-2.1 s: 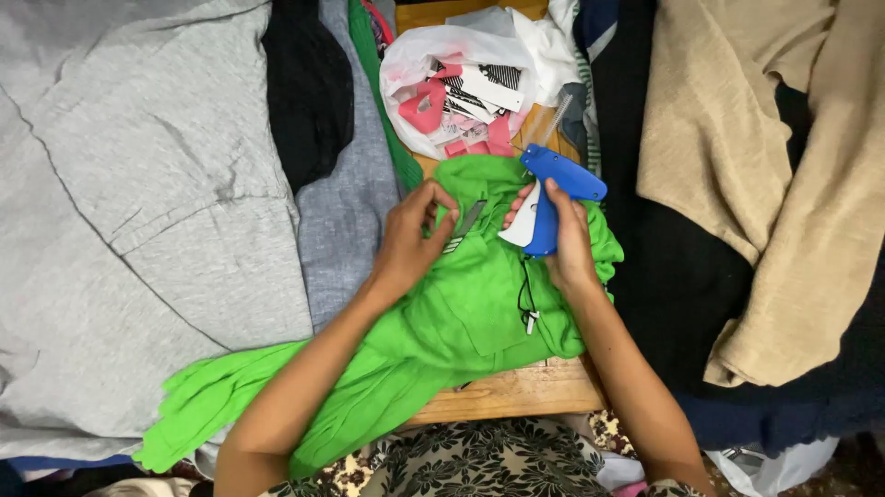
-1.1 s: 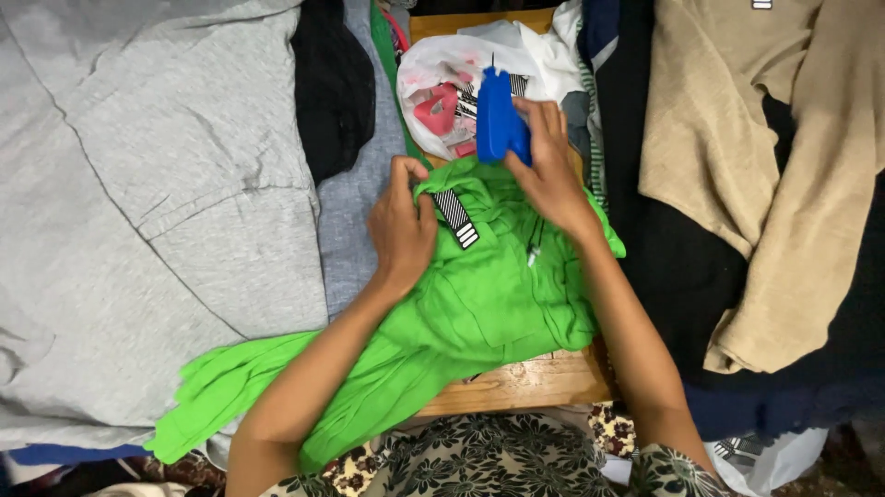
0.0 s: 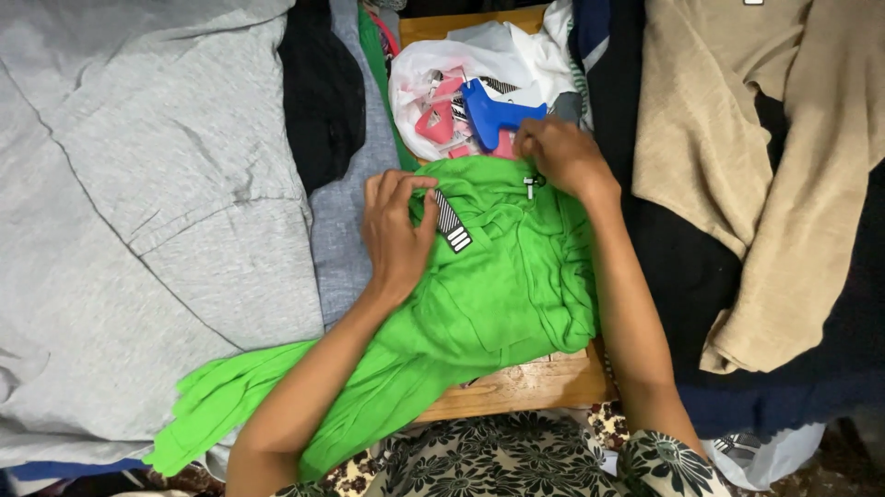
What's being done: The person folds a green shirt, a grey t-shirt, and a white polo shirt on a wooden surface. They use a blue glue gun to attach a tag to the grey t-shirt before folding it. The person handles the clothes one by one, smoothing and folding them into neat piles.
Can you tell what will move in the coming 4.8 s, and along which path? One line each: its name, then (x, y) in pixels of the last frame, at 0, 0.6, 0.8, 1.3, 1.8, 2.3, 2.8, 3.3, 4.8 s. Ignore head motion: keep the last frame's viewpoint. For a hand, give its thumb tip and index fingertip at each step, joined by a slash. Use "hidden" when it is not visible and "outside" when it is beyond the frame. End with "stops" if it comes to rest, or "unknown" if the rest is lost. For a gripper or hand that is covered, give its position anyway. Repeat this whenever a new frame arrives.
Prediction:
bright green shirt: (484, 287) (489, 282) (490, 283) (490, 282) (500, 276) (492, 279) (489, 282) (489, 290) (504, 324)
left hand: (427, 197)/(433, 191) (441, 202)/(444, 174) (448, 210)/(446, 168) (435, 223)/(439, 150) (406, 219)/(401, 160) (370, 187)/(378, 169) (405, 181)/(413, 178) (402, 185)/(428, 204) (520, 278)/(501, 218)
right hand: (534, 146)/(518, 145) (531, 126)/(532, 129) (528, 127)/(512, 108) (522, 181)/(515, 160) (584, 132)/(578, 117) (557, 196)/(556, 157) (558, 178)/(528, 160) (524, 169)/(514, 145) (535, 271)/(546, 231)

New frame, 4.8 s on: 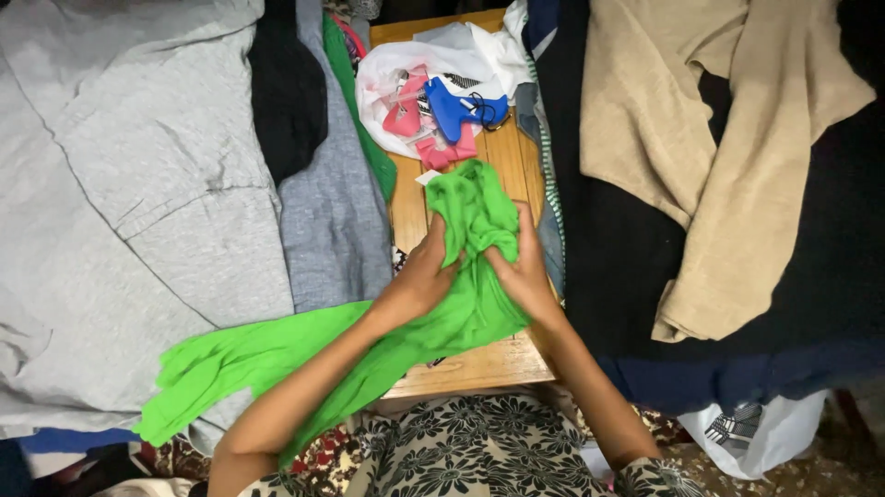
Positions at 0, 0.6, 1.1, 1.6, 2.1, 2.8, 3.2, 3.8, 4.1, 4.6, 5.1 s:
bright green shirt: (456, 297) (795, 253) (764, 203) (719, 125) (702, 46) (672, 117) (701, 83) (697, 73) (655, 129) (667, 127) (686, 145)
left hand: (467, 250)/(450, 197) (848, 240)/(823, 179) (757, 98)/(750, 131) outside outside outside outside outside outside (625, 22)/outside (673, 122)/(701, 105)
right hand: (488, 248)/(496, 208) (865, 184)/(884, 109) outside outside outside outside outside outside outside (729, 3)/outside (728, 113)/(718, 107)

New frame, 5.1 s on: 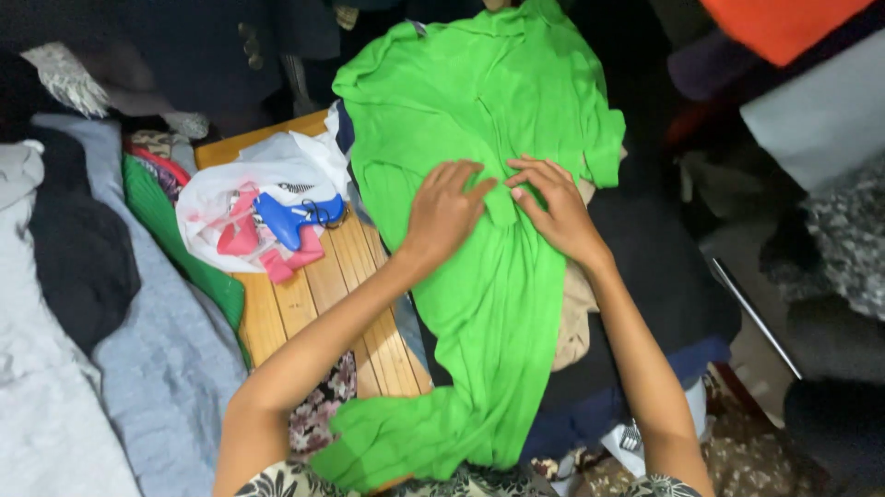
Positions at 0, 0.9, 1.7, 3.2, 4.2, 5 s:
bright green shirt: (491, 221) (480, 247) (499, 267) (510, 267) (521, 257) (507, 238)
left hand: (477, 202)/(494, 185) (438, 308)/(411, 275) (414, 328)/(424, 308) (520, 415)/(494, 408) (484, 342)/(436, 280) (582, 292)/(575, 244)
right hand: (512, 191)/(504, 186) (540, 255)/(557, 255) (599, 242)/(582, 243) (658, 359)/(639, 307) (661, 246)/(663, 225) (605, 177)/(607, 174)

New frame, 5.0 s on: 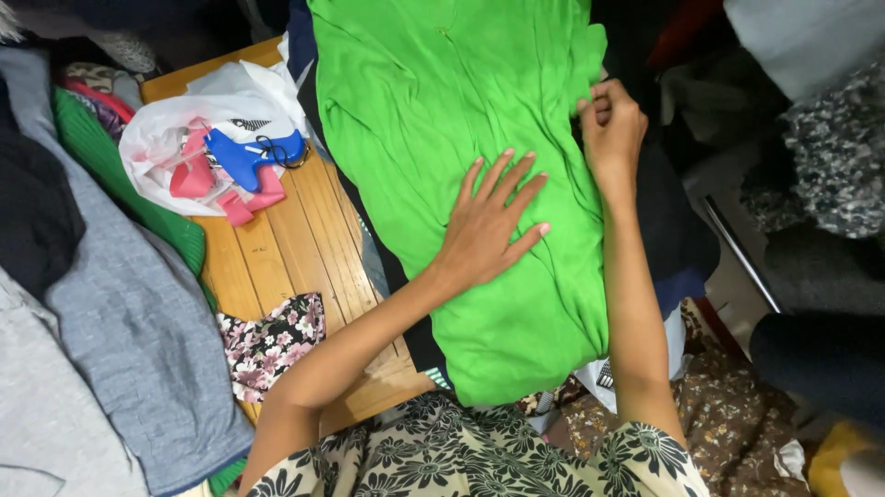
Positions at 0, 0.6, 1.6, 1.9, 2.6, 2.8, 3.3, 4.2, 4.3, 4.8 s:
left hand: (550, 226)/(545, 175) (548, 226)/(543, 182) (397, 194)/(373, 171) (402, 209)/(380, 182) (460, 229)/(450, 183) (461, 212)/(435, 168) (511, 259)/(525, 230) (485, 229)/(501, 199) (485, 229)/(497, 197) (467, 235)/(477, 211)
right hand: (586, 104)/(588, 100) (578, 53)/(562, 56) (617, 110)/(599, 88) (566, 126)/(583, 128) (568, 152)/(588, 162) (616, 113)/(626, 129) (511, 156)/(507, 132) (514, 152)/(511, 124) (525, 142)/(522, 119) (540, 155)/(561, 121)

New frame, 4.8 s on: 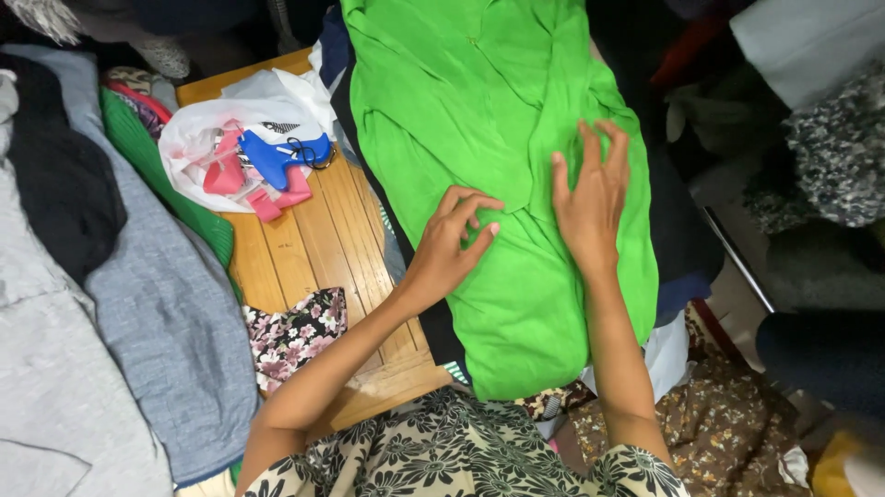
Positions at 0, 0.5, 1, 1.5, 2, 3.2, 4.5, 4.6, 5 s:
grey t-shirt: (66, 359) (66, 359) (66, 359) (66, 359) (66, 359) outside outside stops
left hand: (492, 229)/(501, 207) (423, 218)/(422, 187) (291, 248)/(289, 218) (138, 284)/(122, 256) outside outside (77, 286)/(71, 297) (77, 288)/(70, 297) (53, 292)/(45, 299)
right hand: (560, 156)/(580, 125) (490, 157)/(516, 111) (331, 184)/(332, 127) (153, 235)/(129, 186) (60, 289)/(24, 256) (91, 276)/(88, 256) (175, 182)/(174, 182) (188, 167)/(189, 166) (190, 197)/(173, 186)

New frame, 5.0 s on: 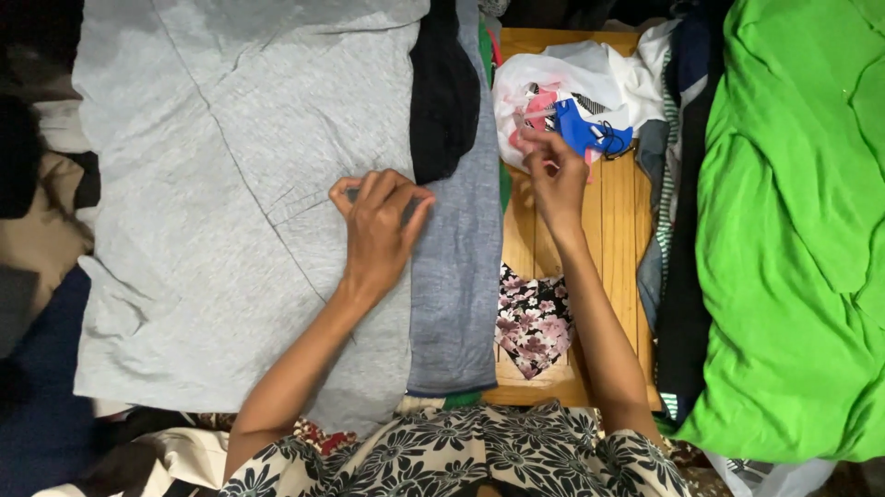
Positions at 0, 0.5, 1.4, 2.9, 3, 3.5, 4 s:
grey t-shirt: (252, 200) (257, 225) (268, 263) (410, 223) (409, 224) (417, 205) (445, 210)
left hand: (433, 199)/(426, 203) (274, 207)/(256, 192) (351, 255)/(334, 235) (306, 198)/(305, 215) (325, 203)/(325, 216) (330, 217)/(332, 193) (375, 205)/(364, 198)
right hand: (529, 150)/(523, 135) (416, 205)/(414, 191) (457, 207)/(443, 181) (568, 178)/(552, 171) (569, 178)/(551, 171) (570, 177)/(561, 170) (591, 192)/(565, 187)

